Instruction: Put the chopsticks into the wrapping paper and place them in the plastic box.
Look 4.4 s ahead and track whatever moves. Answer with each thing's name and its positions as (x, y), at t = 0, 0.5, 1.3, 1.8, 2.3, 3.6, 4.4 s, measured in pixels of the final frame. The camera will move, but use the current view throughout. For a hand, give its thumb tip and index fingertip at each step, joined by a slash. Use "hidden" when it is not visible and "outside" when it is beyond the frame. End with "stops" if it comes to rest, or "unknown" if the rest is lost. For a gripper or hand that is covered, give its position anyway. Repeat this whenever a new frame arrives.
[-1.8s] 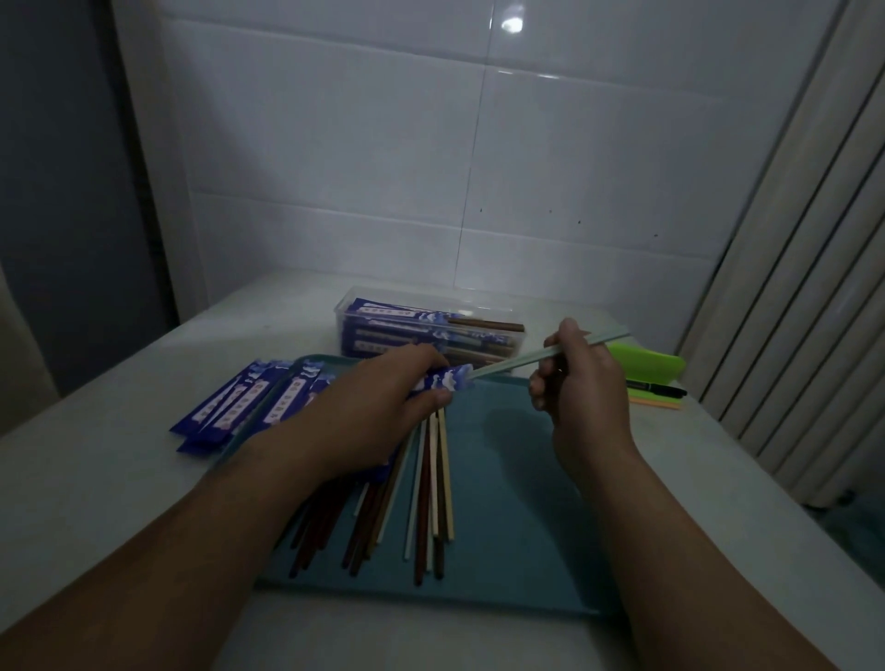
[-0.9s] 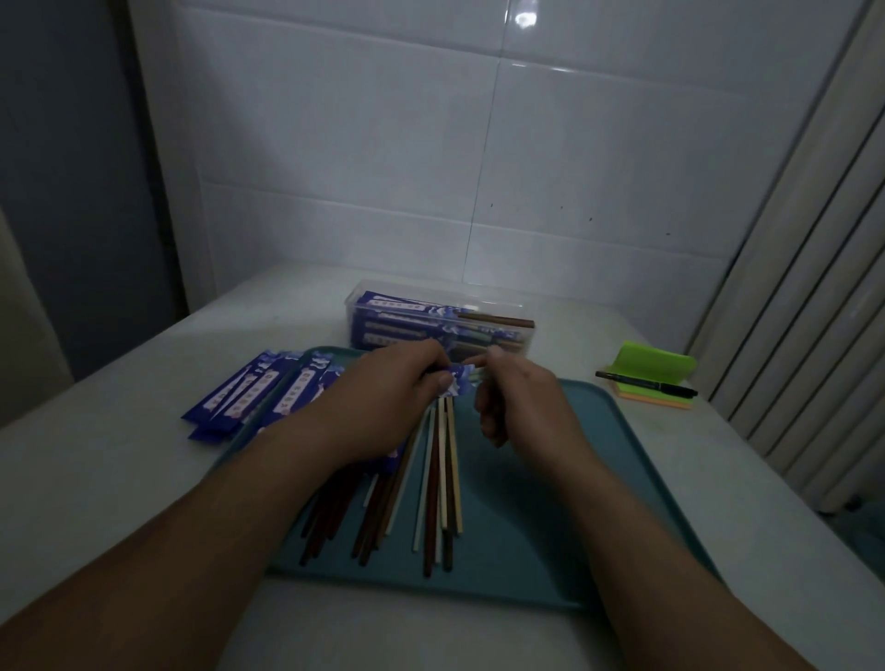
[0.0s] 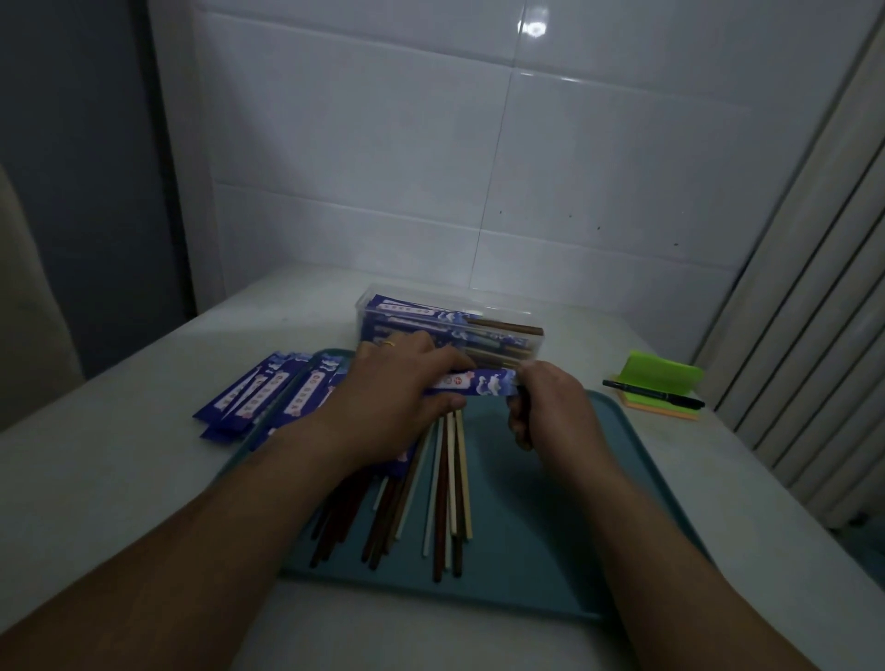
blue paper chopstick wrapper: (462, 382) (451, 374) (463, 302) (441, 303) stops
pair of light bamboo chopsticks: (458, 470) (458, 470) (458, 470) (458, 470) (458, 470) (529, 374) (545, 366)
blue paper chopstick wrapper: hidden hidden (366, 411) (366, 411) (401, 402) (462, 394) (475, 364)
left hand: (464, 394)/(472, 358) (446, 376)/(459, 338) (387, 329)/(390, 290) (385, 338)/(389, 302) (409, 407)/(391, 404) (470, 412)/(452, 412) (469, 372)/(455, 396)
right hand: (521, 373)/(511, 391) (514, 365)/(492, 374) (520, 320)/(513, 324) (509, 299)/(510, 311) (439, 413)/(466, 434) (494, 372)/(493, 379) (504, 363)/(498, 380)

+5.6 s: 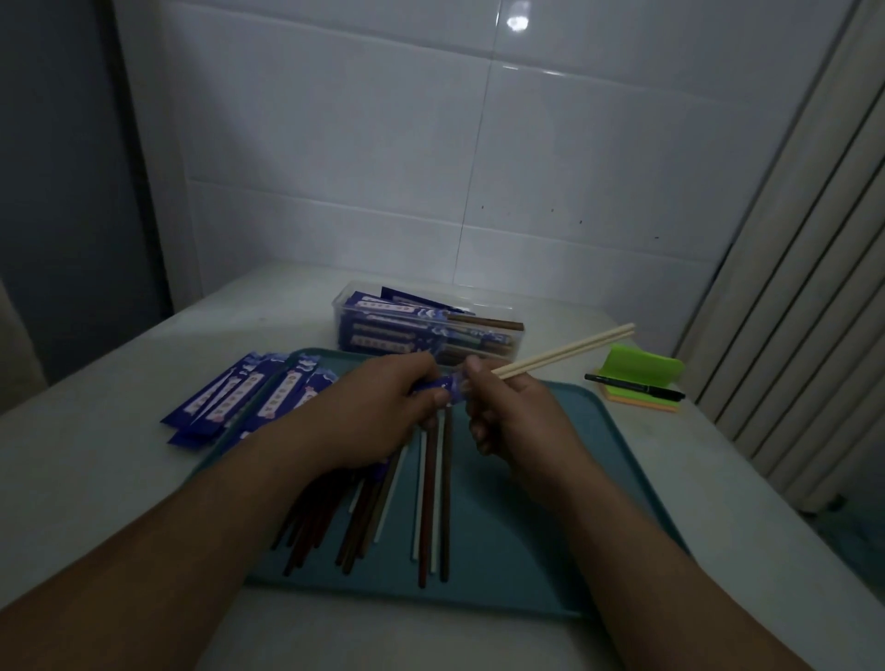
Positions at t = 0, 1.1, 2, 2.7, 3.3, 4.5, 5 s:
pair of light bamboo chopsticks: (539, 361) (457, 386) (483, 302) (454, 310) hidden hidden hidden
blue paper chopstick wrapper: (438, 386) (428, 390) (420, 292) (399, 295) stops
pair of pale green chopsticks: (427, 495) (427, 495) (427, 495) (427, 495) (427, 495) (441, 489) (404, 484)
blue paper chopstick wrapper: (376, 469) (376, 469) (376, 469) (376, 469) (401, 410) (401, 362) (399, 354)
dark red gold-tipped chopstick: (429, 490) (429, 490) (429, 490) (429, 490) (429, 490) (429, 490) (410, 480)
left hand: (449, 389)/(437, 401) (430, 378)/(415, 403) (335, 304)/(338, 288) (343, 309)/(343, 290) (415, 418)/(382, 414) (416, 379)/(402, 377) (411, 375)/(399, 376)
right hand: (471, 359)/(457, 384) (526, 348)/(499, 371) (538, 300)/(538, 306) (520, 284)/(518, 279) (448, 416)/(454, 426) (444, 434)/(468, 442) (413, 430)/(428, 431)

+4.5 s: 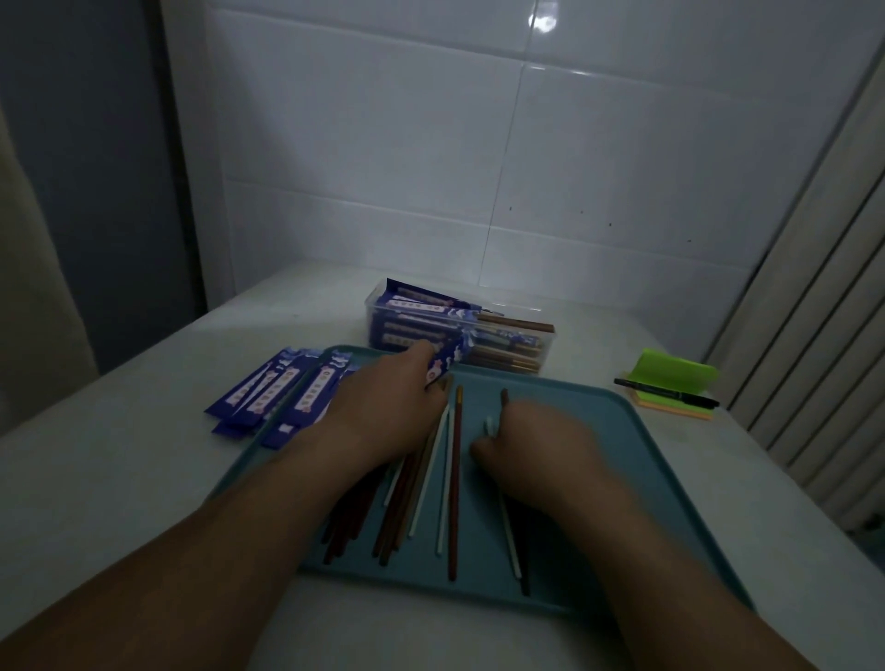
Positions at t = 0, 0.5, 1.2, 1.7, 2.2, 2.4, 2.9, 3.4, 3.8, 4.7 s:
pair of pale green chopsticks: (474, 487) (438, 481) (452, 477) (474, 484) (513, 418) (515, 388) (514, 390) (561, 361) (553, 357) (494, 381)
blue paper chopstick wrapper: (442, 360) (443, 353) (442, 356) (445, 355) (480, 375) (485, 387) (478, 387) (468, 377) (457, 390) (455, 388)
dark red gold-tipped chopstick: (455, 480) (444, 477) (474, 476) (484, 477) (540, 473) stops
left hand: (450, 377)/(436, 376) (445, 374)/(433, 375) (442, 376)/(435, 371) (446, 377)/(439, 370) (497, 384)/(490, 406) (507, 403)/(497, 420) (495, 415)/(494, 423) (464, 377)/(460, 399) (482, 404)/(458, 402) (473, 392)/(449, 409)
right hand: (476, 433)/(500, 442) (446, 428)/(461, 429) (439, 432)/(478, 437) (453, 432)/(481, 446) (512, 365)/(516, 348) (518, 354)/(513, 347) (533, 357)/(530, 372) (587, 336)/(586, 351) (572, 332)/(568, 352) (521, 355)/(491, 363)

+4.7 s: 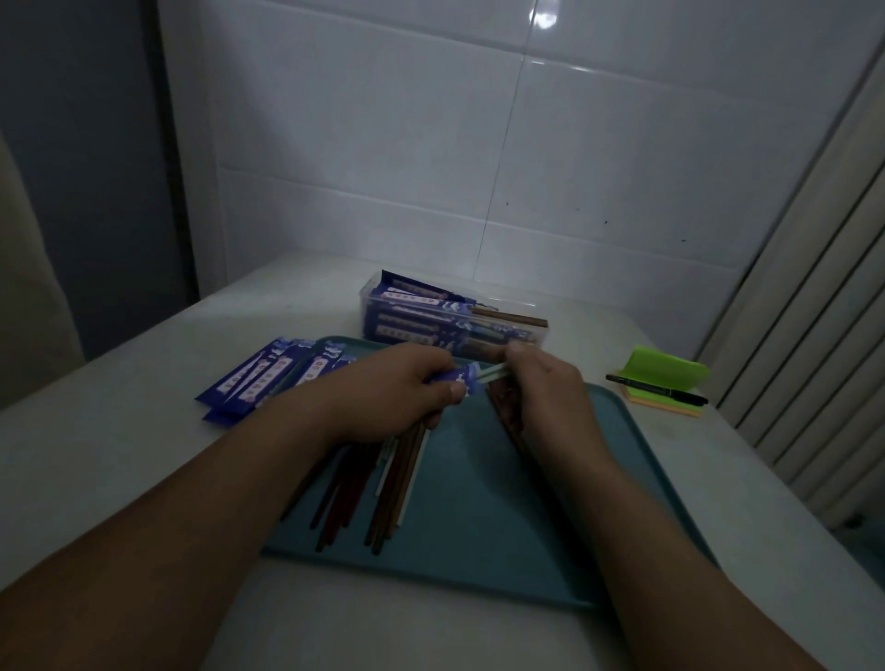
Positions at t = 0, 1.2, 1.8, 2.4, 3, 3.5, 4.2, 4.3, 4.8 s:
blue paper chopstick wrapper: (448, 379) (444, 364) (471, 276) (453, 295) hidden hidden hidden hidden hidden
pair of brown wooden chopsticks: hidden hidden hidden hidden hidden hidden (504, 445) (504, 443) (476, 413)
left hand: (465, 384)/(441, 400) (450, 376)/(461, 337) (379, 298)/(384, 272) (394, 321)/(401, 310) (447, 424)/(420, 407) (439, 417)/(424, 425) (455, 443)/(426, 436) (455, 445)/(426, 437) (478, 393)/(464, 411)
right hand: (514, 348)/(483, 356) (498, 362)/(488, 377) (520, 295)/(515, 293) (536, 311)/(532, 322) (500, 427)/(529, 447) (503, 404)/(535, 446) (506, 392)/(508, 428) (503, 393)/(506, 429) (499, 372)/(497, 404)

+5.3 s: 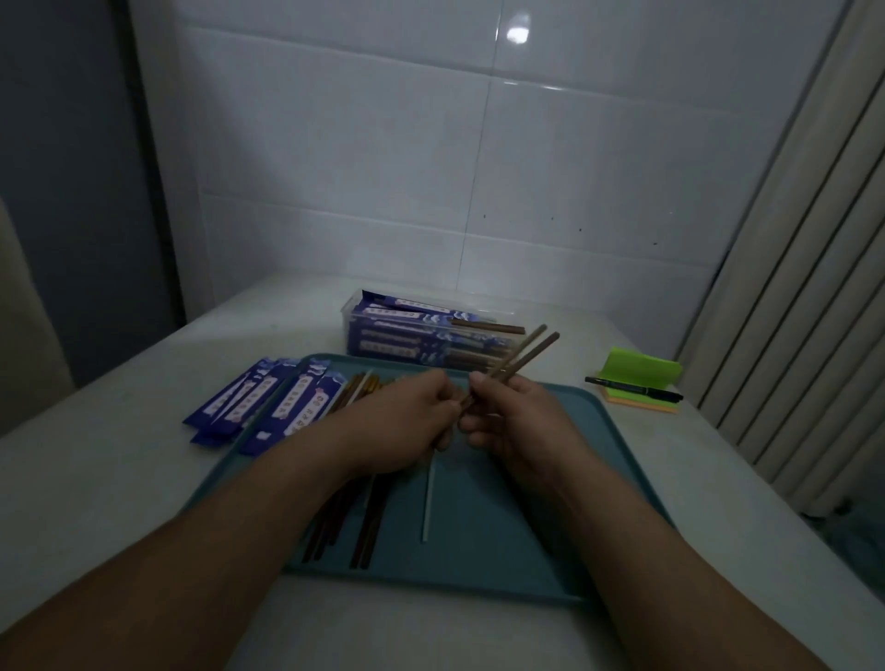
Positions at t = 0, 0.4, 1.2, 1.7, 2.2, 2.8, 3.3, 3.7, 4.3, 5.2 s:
pair of brown wooden chopsticks: (481, 389) (458, 369) (449, 381) (452, 380) (497, 380) (509, 370) (520, 376) (521, 369) (520, 370) (550, 347)
stack of blue paper wrappers: (241, 400) (241, 400) (237, 396) (250, 341) (385, 434) (423, 416) (438, 427) stops
blue paper chopstick wrapper: hidden hidden hidden hidden hidden (429, 410) (441, 379) (442, 400) (450, 415) (448, 382)
left hand: (457, 397)/(455, 414) (359, 360)/(355, 367) (259, 403)/(236, 402) (264, 346)/(261, 346) (406, 397)/(377, 371) (434, 420)/(426, 396) (438, 390)/(424, 391) (456, 418)/(426, 412) (456, 439)/(436, 425) (453, 392)/(444, 407)
right hand: (466, 377)/(465, 385) (444, 354)/(447, 364) (433, 366)/(437, 384) (435, 364)/(439, 381) (483, 365)/(477, 383) (488, 358)/(491, 373) (504, 362)/(499, 378) (503, 353)/(501, 370) (485, 364)/(485, 387) (526, 329)/(521, 349)

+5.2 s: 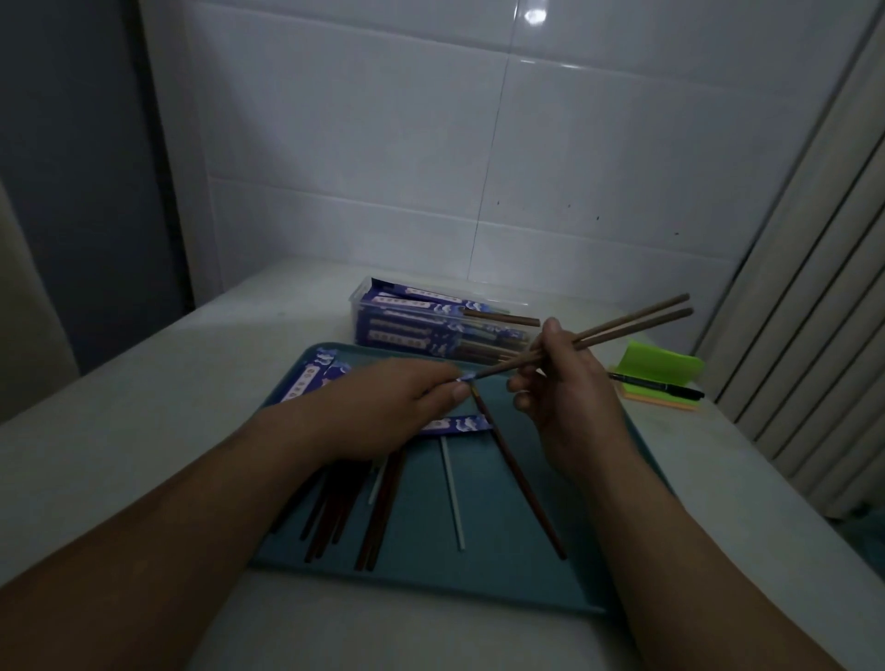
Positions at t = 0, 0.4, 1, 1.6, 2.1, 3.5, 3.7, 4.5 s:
pair of brown wooden chopsticks: (570, 343) (561, 340) (529, 344) (473, 383) (456, 398) (467, 300) stops
blue paper chopstick wrapper: (460, 378) (438, 385) (416, 411) (399, 421) (388, 432) (414, 299) stops
left hand: (466, 388)/(456, 403) (467, 401)/(440, 414) (467, 388)/(446, 410) (459, 395)/(435, 420) (458, 407)/(430, 428) (355, 292)/(356, 283) (362, 292)/(362, 285) (372, 301)/(371, 290)
right hand: (544, 323)/(538, 345) (527, 322)/(515, 338) (479, 339)/(470, 360) (570, 320)/(551, 337) (529, 340)/(506, 360) (515, 291)/(519, 318) (515, 281)/(523, 313) (497, 297)/(530, 322)

